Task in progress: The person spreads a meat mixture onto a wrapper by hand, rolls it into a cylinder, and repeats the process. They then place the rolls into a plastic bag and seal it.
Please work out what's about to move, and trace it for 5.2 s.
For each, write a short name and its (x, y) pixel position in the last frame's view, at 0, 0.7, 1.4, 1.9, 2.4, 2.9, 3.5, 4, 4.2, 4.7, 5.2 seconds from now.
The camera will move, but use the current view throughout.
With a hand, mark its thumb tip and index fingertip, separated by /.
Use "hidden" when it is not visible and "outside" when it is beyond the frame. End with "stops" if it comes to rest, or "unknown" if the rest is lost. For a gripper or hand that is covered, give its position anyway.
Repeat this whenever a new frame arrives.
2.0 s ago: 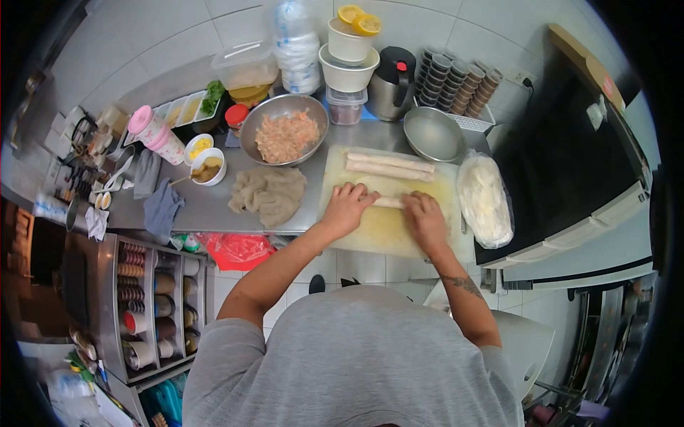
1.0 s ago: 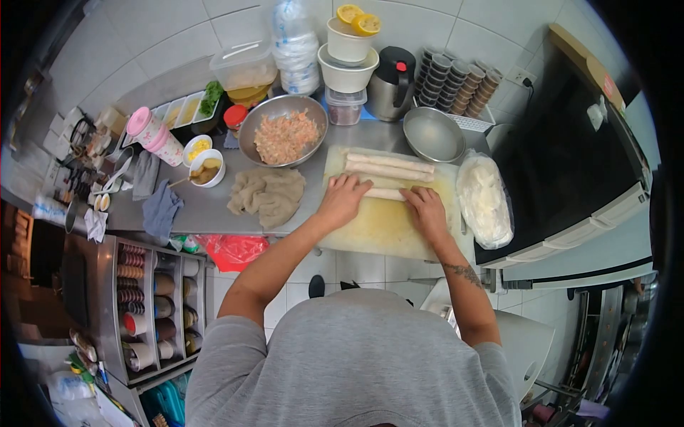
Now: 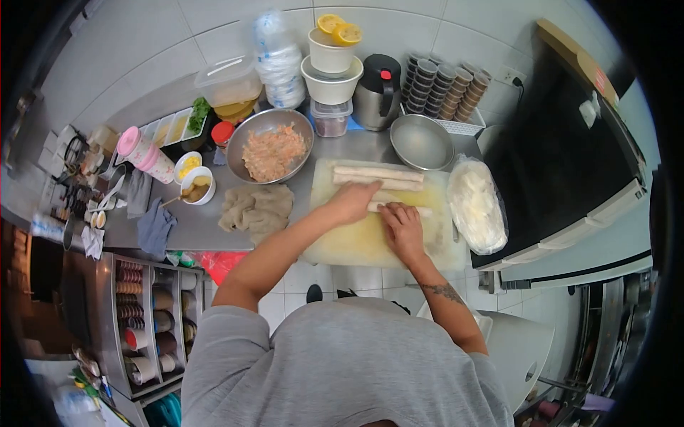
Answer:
filled wrapper roll: (389, 208) (382, 203) (382, 207) (383, 215) (383, 209) (397, 198) (391, 200) (392, 202) (400, 197) (422, 196) (424, 192)
left hand: (362, 203)/(376, 184) (349, 211)/(361, 195) (348, 211)/(363, 201) (347, 220)/(359, 206) (351, 215)/(358, 203) (397, 202)/(400, 186) (390, 191)/(391, 185) (400, 182)/(402, 176) (397, 163)/(414, 153) (416, 155)/(439, 151) (415, 132)/(424, 136)
right hand: (389, 225)/(382, 207) (388, 213)/(380, 198) (400, 215)/(399, 203) (389, 226)/(385, 210) (371, 217)/(371, 202) (370, 193)/(375, 185) (369, 192)/(372, 192) (377, 181)/(374, 182) (387, 169)/(385, 173) (420, 160)/(418, 173) (429, 150)/(430, 168)

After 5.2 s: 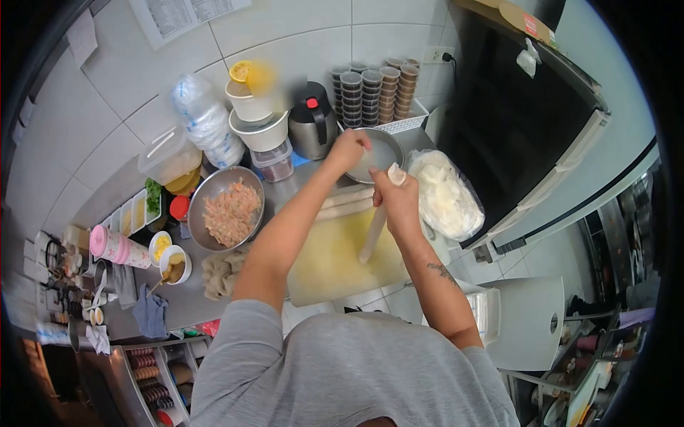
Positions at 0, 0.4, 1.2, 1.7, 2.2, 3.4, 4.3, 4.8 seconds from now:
filled wrapper roll: (381, 213) (364, 218) (332, 244) (325, 256) (338, 252) (341, 254) (341, 243) (356, 239)
left hand: (358, 149)/(368, 149) (350, 187)/(377, 179) (319, 224)/(336, 213) (318, 228)/(323, 221) (318, 225)/(342, 209) (320, 237)/(324, 219) (315, 248)/(333, 237) (319, 199)/(338, 183)
right hand: (372, 170)/(379, 188) (356, 171)/(358, 183) (314, 213)/(316, 218) (308, 234)/(312, 235) (318, 214)/(323, 222) (316, 254)/(325, 253) (319, 229)/(324, 236) (329, 230)/(342, 233)

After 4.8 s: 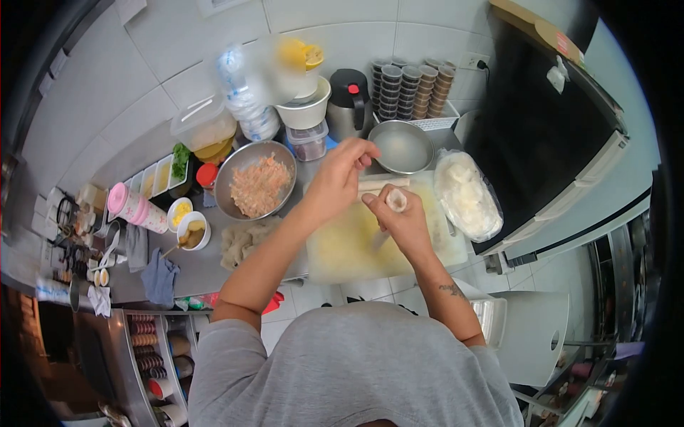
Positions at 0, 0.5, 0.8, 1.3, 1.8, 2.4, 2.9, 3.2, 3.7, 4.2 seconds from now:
filled wrapper roll: (389, 217) (405, 211) (404, 212) (390, 226) (386, 238) (383, 235) (381, 230) (381, 225) (378, 224) (369, 230)
left hand: (358, 174)/(379, 161) (395, 151)/(399, 153) (390, 166)/(408, 162) (389, 196)/(390, 188) (390, 214)/(389, 204) (382, 216)/(395, 204) (379, 213)/(393, 195) (381, 209)/(391, 191) (350, 199)/(376, 176) (345, 239)/(348, 226)
right hand: (364, 205)/(377, 209) (387, 194)/(396, 202) (393, 177)/(397, 191) (369, 204)/(369, 209) (360, 214)/(371, 221) (375, 196)/(377, 206) (371, 194)/(371, 198) (368, 192)/(369, 197) (362, 192)/(369, 203) (405, 217)/(410, 199)

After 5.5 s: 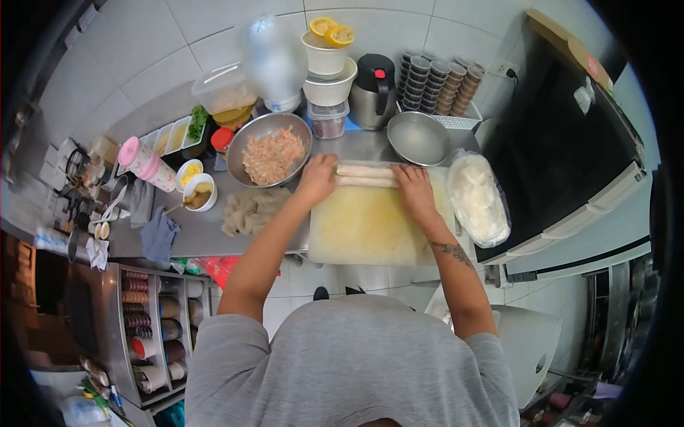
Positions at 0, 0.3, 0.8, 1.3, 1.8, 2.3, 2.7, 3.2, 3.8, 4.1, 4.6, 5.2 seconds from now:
beige cloth: (253, 210) (253, 210) (253, 210) (249, 215) (294, 229) (345, 246) (384, 259) (273, 217) stops
clear plastic bag: hidden hidden hidden hidden hidden hidden hidden hidden hidden hidden (320, 267) (298, 319)
left hand: (331, 174)/(337, 162) (333, 174)/(334, 161) (324, 190)/(328, 175) (270, 212)/(273, 204) (310, 208)/(306, 193) (351, 218)/(362, 208) (381, 268)/(386, 232) (286, 253)/(291, 237) (333, 245)/(334, 237) (332, 246)/(334, 238) (323, 298)/(319, 295) (265, 293)/(257, 290)
right hand: (402, 183)/(395, 165) (382, 181)/(378, 165) (371, 180)/(364, 167) (313, 222)/(308, 214) (317, 221)/(302, 207) (369, 218)/(351, 213) (395, 235)/(373, 227) (372, 304)/(372, 290) (350, 300)/(349, 294) (342, 268)/(344, 265) (352, 247)/(345, 254) (312, 301)/(299, 296)

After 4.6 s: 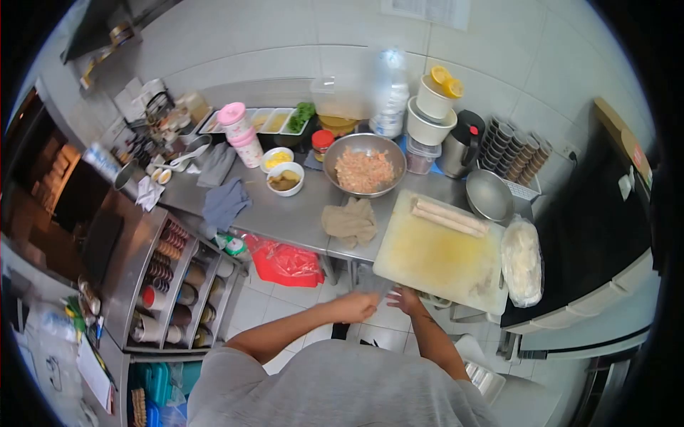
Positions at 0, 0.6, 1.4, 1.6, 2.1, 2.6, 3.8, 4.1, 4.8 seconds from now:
clear plastic bag: (372, 284) (349, 319) (392, 274) (392, 284) (395, 264) (395, 258) (393, 257) (392, 255) (382, 254)
stack of paper receipts on a spike: (149, 193) (149, 193) (149, 193) (149, 193) (149, 193) (149, 193) (163, 207) (191, 182) (226, 156)
white paper order slip: hidden hidden outside (179, 17) (143, 89) (127, 149) hidden hidden hidden
left hand: (373, 309)/(370, 305) (339, 281)/(330, 276) (223, 9)/(220, 7) outside (165, 50)/(163, 42) (123, 153)/(121, 148) (151, 196)/(150, 191) (177, 175)/(178, 166) (218, 147)/(220, 140)
right hand: (402, 277)/(391, 283) (370, 305)/(359, 297) (448, 278)/(449, 286) (440, 289)/(448, 293) (433, 232)/(459, 221) (423, 208)/(450, 216) (425, 208)/(446, 210) (425, 208)/(445, 209) (408, 211)/(423, 205)

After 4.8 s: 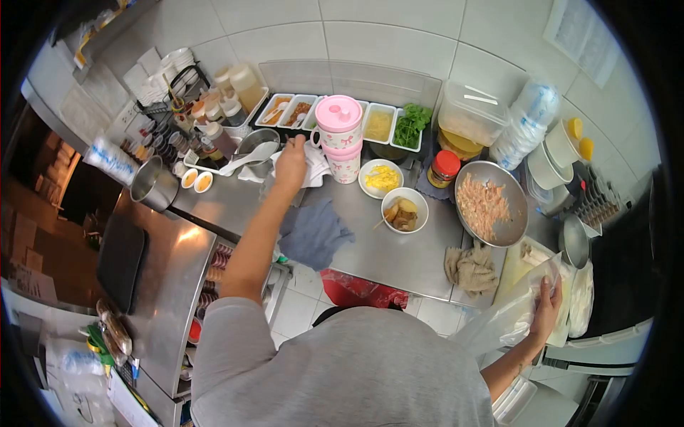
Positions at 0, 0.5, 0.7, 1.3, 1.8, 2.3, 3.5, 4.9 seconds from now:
filled wrapper roll: (548, 262) (548, 262) (548, 262) (548, 262) (548, 262) hidden hidden (582, 304)
clear plastic bag: (511, 314) (512, 318) (506, 307) (531, 332) (543, 369) (549, 300) (542, 282) (534, 283)
stack of paper receipts on a spike: (307, 165) (241, 214) (233, 198) (239, 197) (246, 196) stops
left hand: (298, 153)/(301, 143) (224, 207)/(221, 194) (216, 185)/(210, 171) (260, 175)/(252, 165) (546, 323)/(546, 319) (548, 237)/(547, 235) (537, 263)/(543, 253) (579, 294)/(580, 286)
right hand: (546, 279)/(550, 269) (546, 281)/(550, 270) (538, 265)/(542, 252) (563, 309)/(567, 284) (563, 356)/(571, 325) (593, 277)/(598, 260) (541, 294)/(548, 277) (564, 286)/(565, 278)

